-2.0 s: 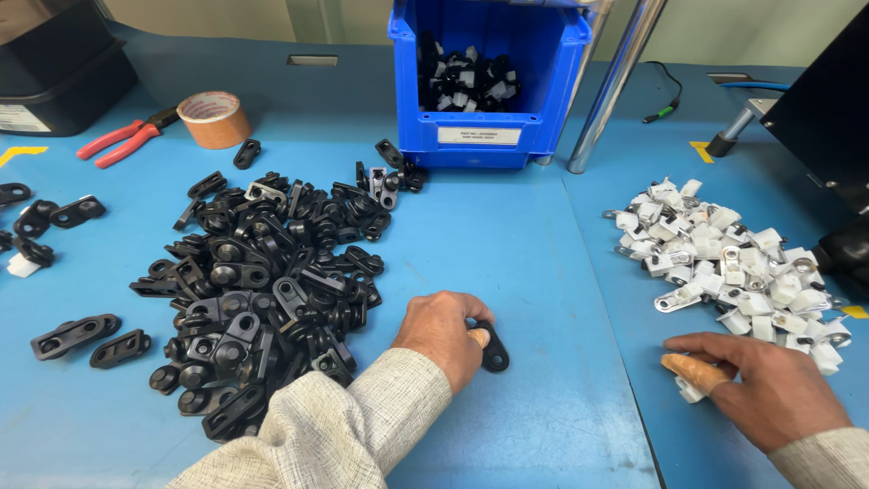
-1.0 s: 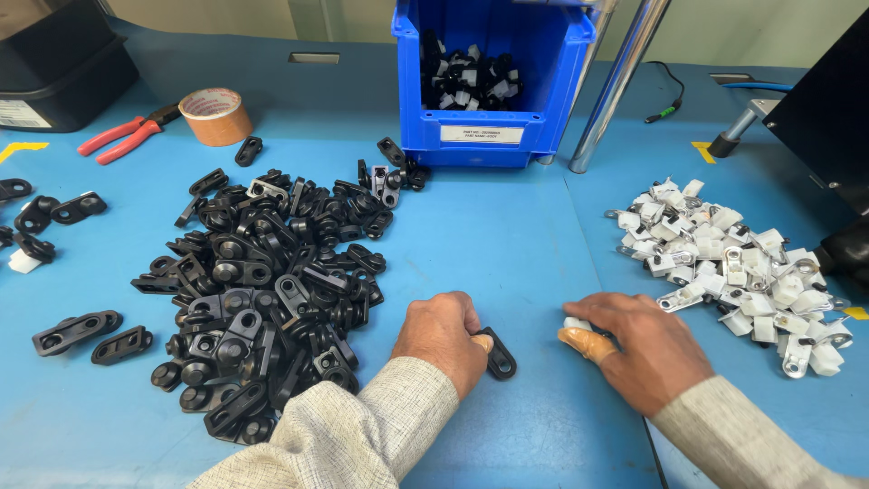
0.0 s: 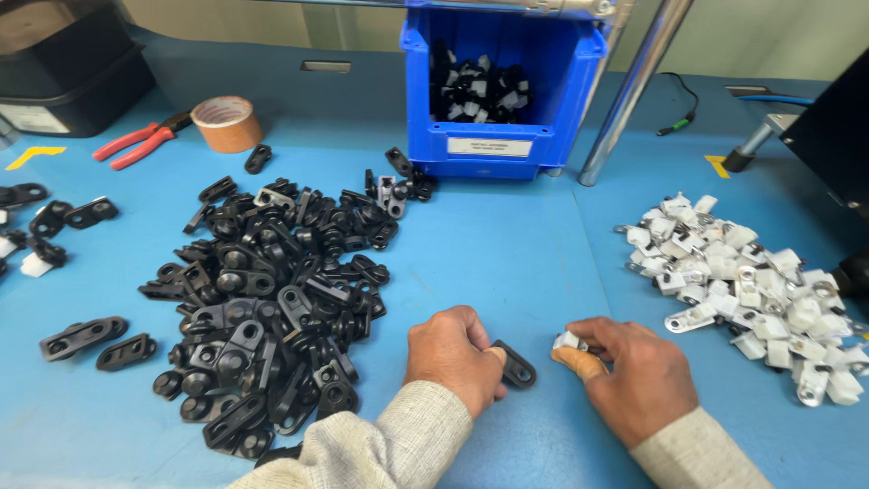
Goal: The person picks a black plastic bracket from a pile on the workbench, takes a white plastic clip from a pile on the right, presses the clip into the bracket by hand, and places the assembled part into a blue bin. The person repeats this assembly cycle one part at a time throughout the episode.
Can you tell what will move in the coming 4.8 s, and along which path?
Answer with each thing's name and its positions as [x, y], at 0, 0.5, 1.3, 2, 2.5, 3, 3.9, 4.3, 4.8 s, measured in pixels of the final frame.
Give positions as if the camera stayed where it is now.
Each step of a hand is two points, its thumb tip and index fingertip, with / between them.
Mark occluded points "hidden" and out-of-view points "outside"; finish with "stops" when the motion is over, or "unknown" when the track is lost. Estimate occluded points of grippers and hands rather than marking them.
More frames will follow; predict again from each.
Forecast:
black plastic bracket: [513, 365] [536, 372] [530, 365] [533, 364] [529, 371] [526, 374] [513, 365] stops
white plastic clip with metal tab: [568, 342] [544, 345] [537, 344] [537, 337] [530, 344] [539, 340] [530, 358] [526, 353] [521, 358]
left hand: [496, 352]/[483, 357] [516, 360]/[506, 362] [522, 345]/[510, 351] [525, 342]/[517, 360] [499, 368]/[502, 350] [512, 374]/[489, 357] [498, 366]/[495, 380] [500, 362]/[495, 377] [490, 348]/[495, 360]
right hand: [562, 351]/[576, 326] [551, 366]/[556, 328] [549, 360]/[538, 323] [544, 347]/[530, 322] [538, 363]/[530, 325] [547, 354]/[537, 326] [551, 375]/[532, 337] [550, 373]/[528, 334] [538, 368]/[517, 341]

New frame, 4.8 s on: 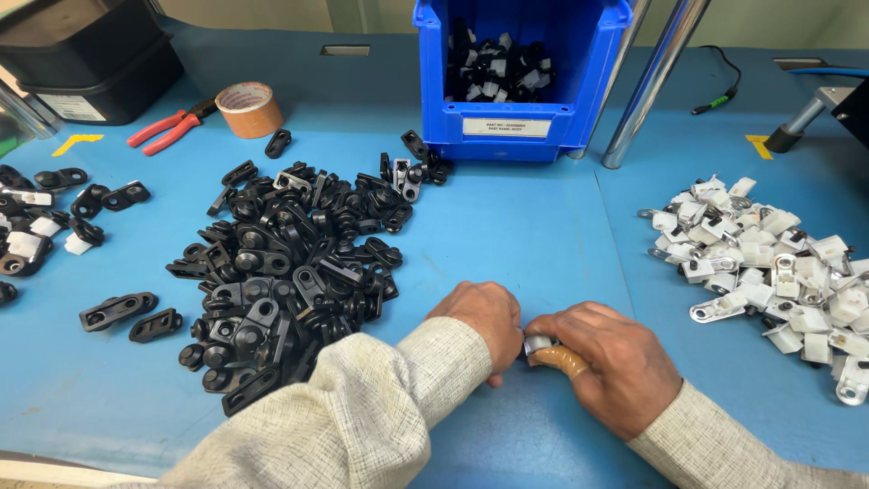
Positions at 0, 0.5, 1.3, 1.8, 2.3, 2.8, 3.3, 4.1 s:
black plastic bracket: [525, 350] [523, 336] [528, 348] [537, 345] [514, 327] [514, 327] [507, 332] [512, 354]
white plastic clip with metal tab: [538, 345] [532, 324] [526, 321] [542, 314] [518, 326] [525, 325] [526, 325] [511, 351]
left hand: [506, 335]/[512, 346] [537, 355]/[512, 362] [517, 340]/[509, 353] [520, 345]/[521, 320] [527, 351]/[512, 312] [525, 359]/[519, 315] [515, 354]/[512, 318] [525, 374]/[517, 334]
right hand: [555, 356]/[534, 328] [548, 337]/[525, 307] [546, 340]/[520, 297] [550, 322]/[539, 301] [537, 326]/[534, 314] [528, 345]/[527, 303] [514, 330]/[530, 331] [532, 335]/[528, 345]

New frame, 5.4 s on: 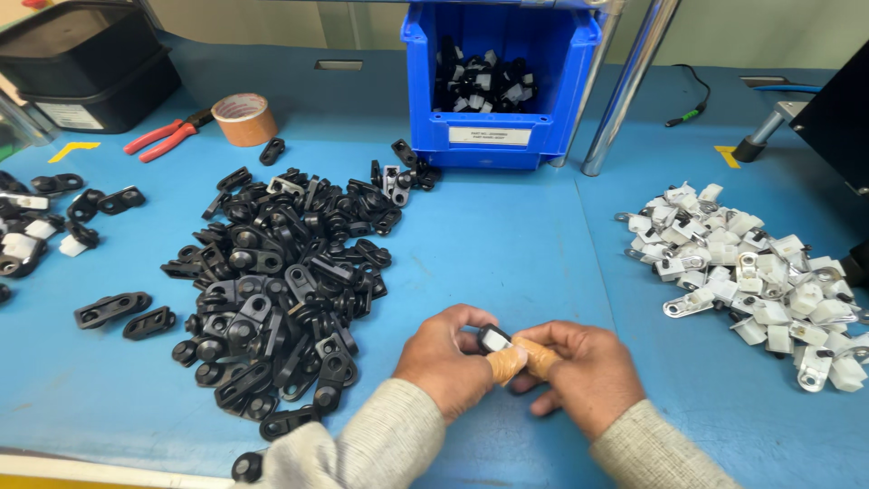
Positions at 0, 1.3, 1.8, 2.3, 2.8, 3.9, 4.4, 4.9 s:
black plastic bracket: [496, 342] [513, 336] [514, 332] [518, 320] [516, 312] [503, 316] [517, 342] hidden
white plastic clip with metal tab: [496, 341] [515, 338] [517, 334] [520, 320] [518, 311] [504, 314] [518, 331] hidden
left hand: [515, 357]/[494, 332] [518, 343]/[504, 345] [520, 337]/[508, 340] [529, 324]/[516, 334] [518, 312]/[513, 327] [505, 314]/[499, 327] [517, 353]/[498, 337] [442, 324]/[436, 308]
right hand: [523, 349]/[511, 345] [536, 301]/[527, 321] [531, 305]/[529, 320] [548, 323]/[534, 318] [537, 304]/[529, 311] [544, 329]/[536, 301] [545, 333]/[529, 323] [551, 244]/[549, 234]

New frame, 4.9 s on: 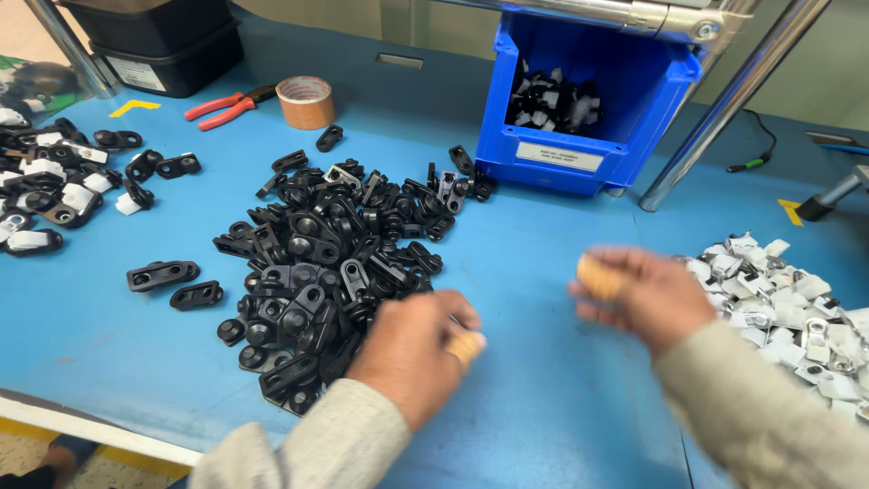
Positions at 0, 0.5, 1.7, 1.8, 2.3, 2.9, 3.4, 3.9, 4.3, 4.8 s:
black plastic bracket: hidden [375, 271] [540, 384] [540, 382] [542, 381] [567, 384] [547, 372] [553, 357] [557, 362] [556, 376]
white plastic clip with metal tab: [747, 361] [747, 361] [697, 337] [700, 327] [606, 351] [594, 359] [582, 368] [579, 352] stops
left hand: [476, 338]/[471, 321] [370, 286]/[373, 253] [533, 376]/[536, 363] [532, 372]/[537, 360] [525, 371]/[517, 363] [548, 378]/[535, 368] [532, 354]/[542, 368] [549, 372]/[535, 368] [559, 381]/[537, 382] [539, 351]/[532, 355]
right hand: [592, 272]/[589, 261] [617, 372]/[622, 352] [664, 358]/[684, 321] [672, 339]/[691, 314] [592, 363]/[605, 332] [576, 378]/[588, 346] [580, 391]/[571, 353] [561, 364]/[564, 336] [572, 365]/[557, 333] [560, 358]/[555, 326]

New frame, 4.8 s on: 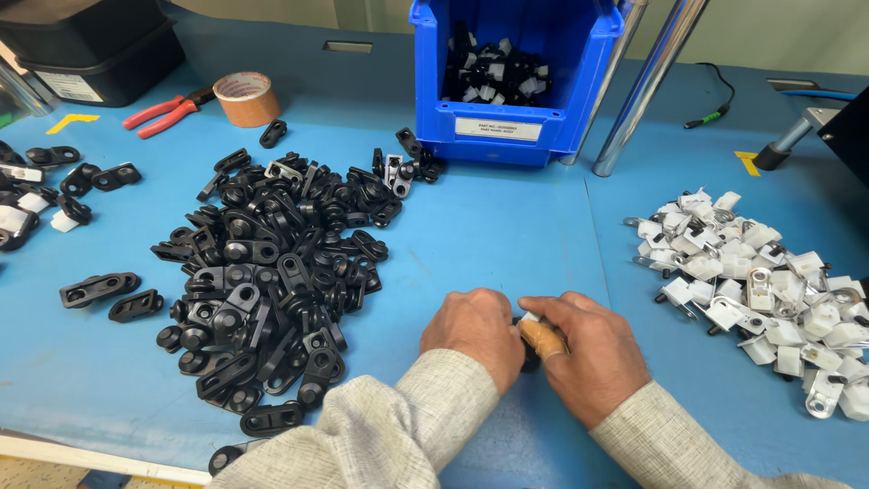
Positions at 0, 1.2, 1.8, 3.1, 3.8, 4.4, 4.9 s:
black plastic bracket: [528, 350] [516, 343] [515, 346] [509, 339] [516, 349] [527, 342] [532, 333]
white plastic clip with metal tab: [527, 319] [514, 342] [514, 342] [509, 338] [519, 352] [531, 347] [533, 335]
left hand: [509, 327]/[503, 332] [522, 365]/[518, 326] [515, 366]/[517, 323] [526, 354]/[510, 329] [533, 357]/[518, 349] [533, 350]/[520, 350] [531, 333]/[522, 343]
right hand: [530, 332]/[524, 301] [535, 337]/[532, 348] [548, 377]/[539, 330] [540, 352]/[530, 353] [540, 333]/[533, 334] [546, 327]/[538, 335] [557, 315]/[547, 332]

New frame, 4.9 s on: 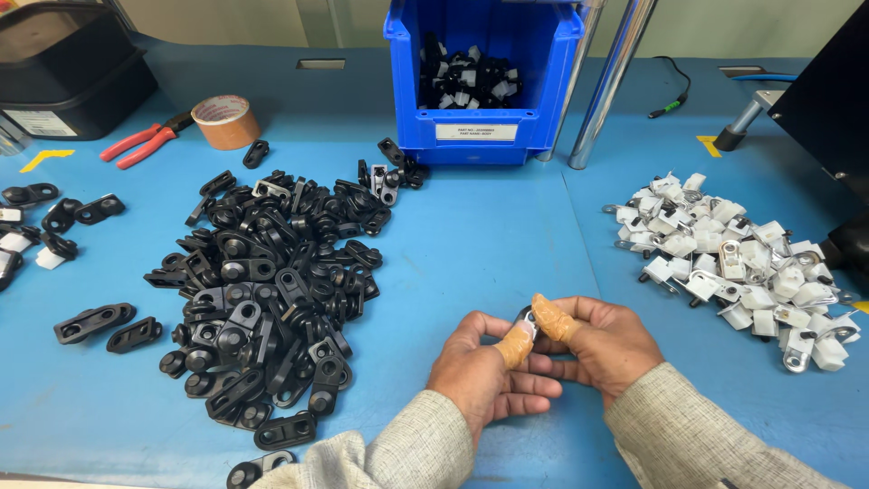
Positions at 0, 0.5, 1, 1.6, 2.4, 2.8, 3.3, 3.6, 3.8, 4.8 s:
black plastic bracket: [525, 326] [525, 322] [523, 317] [523, 310] [508, 318] [519, 320] [522, 313] [511, 332] [517, 139] hidden
white plastic clip with metal tab: [527, 327] [528, 324] [524, 317] [525, 310] [508, 317] [523, 319] [527, 313] [513, 324] [506, 130] hidden
black plastic bracket: [364, 254] [364, 254] [364, 254] [364, 254] [364, 254] [364, 254] [364, 254] [364, 254] [364, 254] [388, 242]
left hand: [525, 326]/[517, 336] [528, 328]/[519, 334] [524, 320]/[521, 332] [524, 318]/[525, 328] [500, 312]/[502, 331] [523, 320]/[513, 329] [528, 338]/[504, 301] [501, 340]/[487, 314] [459, 328]/[449, 310] [392, 243]/[382, 239]
right hand: [548, 306]/[540, 324] [553, 303]/[543, 319] [555, 303]/[544, 316] [543, 315]/[535, 324] [556, 336]/[541, 311] [547, 322]/[528, 302] [554, 316]/[535, 308] [540, 301]/[524, 300] [551, 152]/[554, 129] [664, 289]/[678, 256]

